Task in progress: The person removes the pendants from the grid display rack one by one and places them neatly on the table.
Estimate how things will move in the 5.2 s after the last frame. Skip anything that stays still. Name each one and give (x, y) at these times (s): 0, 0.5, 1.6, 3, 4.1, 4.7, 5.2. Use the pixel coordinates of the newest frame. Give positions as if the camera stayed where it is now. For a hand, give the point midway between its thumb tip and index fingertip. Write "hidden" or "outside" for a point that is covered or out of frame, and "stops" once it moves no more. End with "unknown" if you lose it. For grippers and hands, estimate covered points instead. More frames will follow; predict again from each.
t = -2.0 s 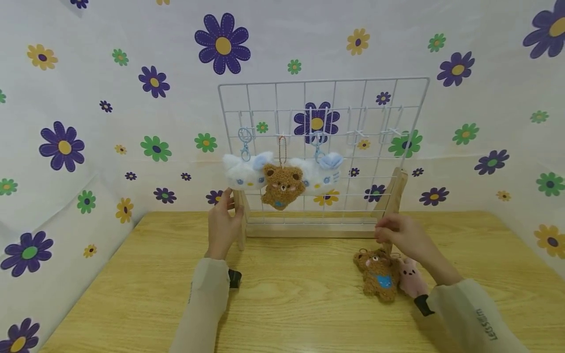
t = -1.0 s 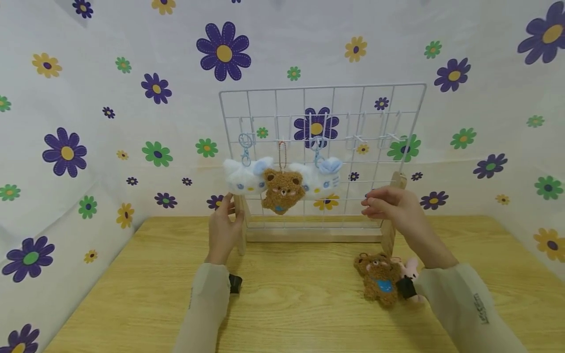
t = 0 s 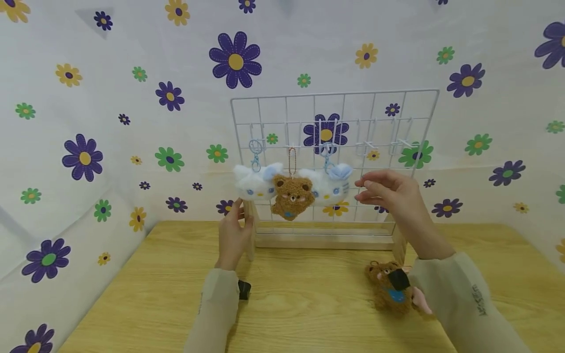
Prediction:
right hand: (360, 180) (355, 172) (343, 161) (330, 154) (332, 151) (337, 154) (338, 155)

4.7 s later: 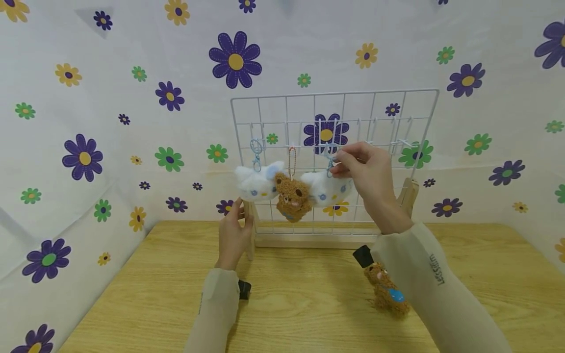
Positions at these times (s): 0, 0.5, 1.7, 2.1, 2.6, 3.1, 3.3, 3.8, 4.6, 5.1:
white cat plush keychain: (329, 188) (330, 189) (341, 209) (345, 211) (346, 214) (350, 213) (351, 214) (351, 222) (352, 236) (351, 244)
right hand: (337, 154) (338, 155) (353, 169) (357, 172) (359, 178) (361, 176) (363, 176) (361, 185) (361, 200) (362, 208)

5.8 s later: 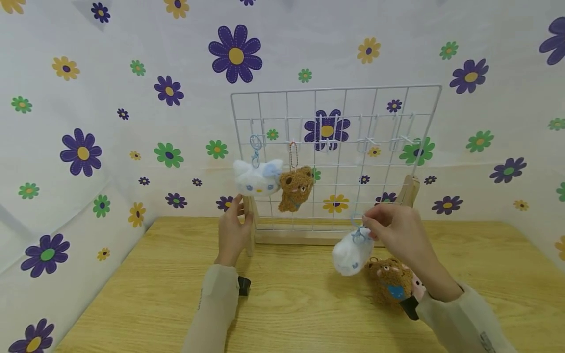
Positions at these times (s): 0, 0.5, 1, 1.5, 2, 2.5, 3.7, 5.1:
white cat plush keychain: (352, 253) (354, 263) (351, 271) (353, 282) (356, 292) (343, 281) (339, 276) (344, 266)
right hand: (363, 219) (363, 228) (360, 237) (363, 249) (365, 260) (353, 254) (353, 255) (361, 250)

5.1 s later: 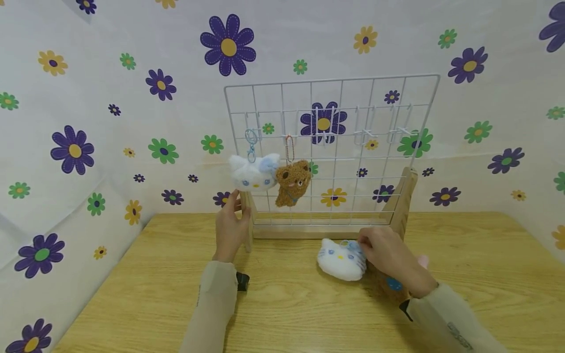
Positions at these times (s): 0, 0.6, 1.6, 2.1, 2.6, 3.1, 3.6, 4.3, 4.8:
white cat plush keychain: (342, 260) (339, 259) (335, 266) (332, 260) (332, 263) (341, 271) (345, 272) stops
right hand: (359, 244) (354, 240) (343, 260) (339, 254) (338, 264) (351, 269) (355, 258) (359, 210) (355, 197)

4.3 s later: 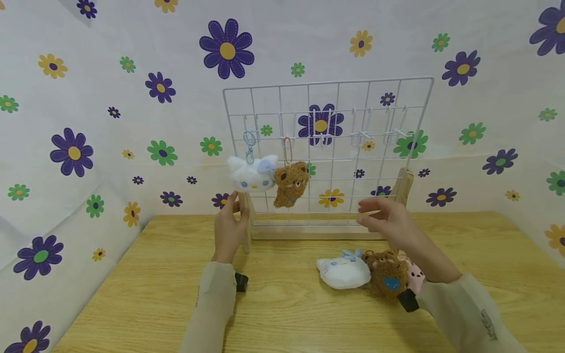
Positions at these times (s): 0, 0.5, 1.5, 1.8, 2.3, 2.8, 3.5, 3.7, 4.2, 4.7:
right hand: (356, 210) (352, 197) (341, 181) (337, 177) (330, 172) (319, 166) (310, 160) (308, 159) (301, 154) (294, 154)

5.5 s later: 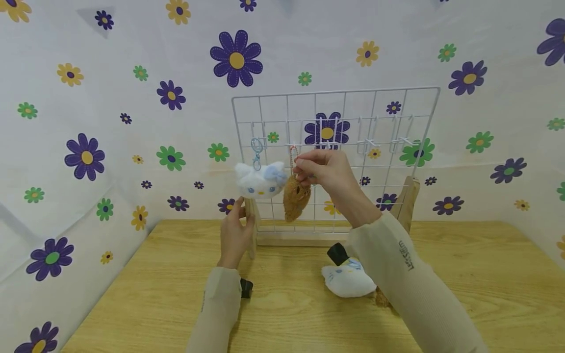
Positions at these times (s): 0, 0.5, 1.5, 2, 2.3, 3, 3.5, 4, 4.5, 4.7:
brown bear plush keychain: (296, 197) (294, 202) (303, 219) (307, 223) (310, 232) (310, 241) (309, 248) (309, 255) (308, 263) (309, 266)
right hand: (296, 162) (298, 161) (303, 179) (309, 185) (312, 188) (313, 196) (312, 202) (309, 210) (308, 217) (308, 219)

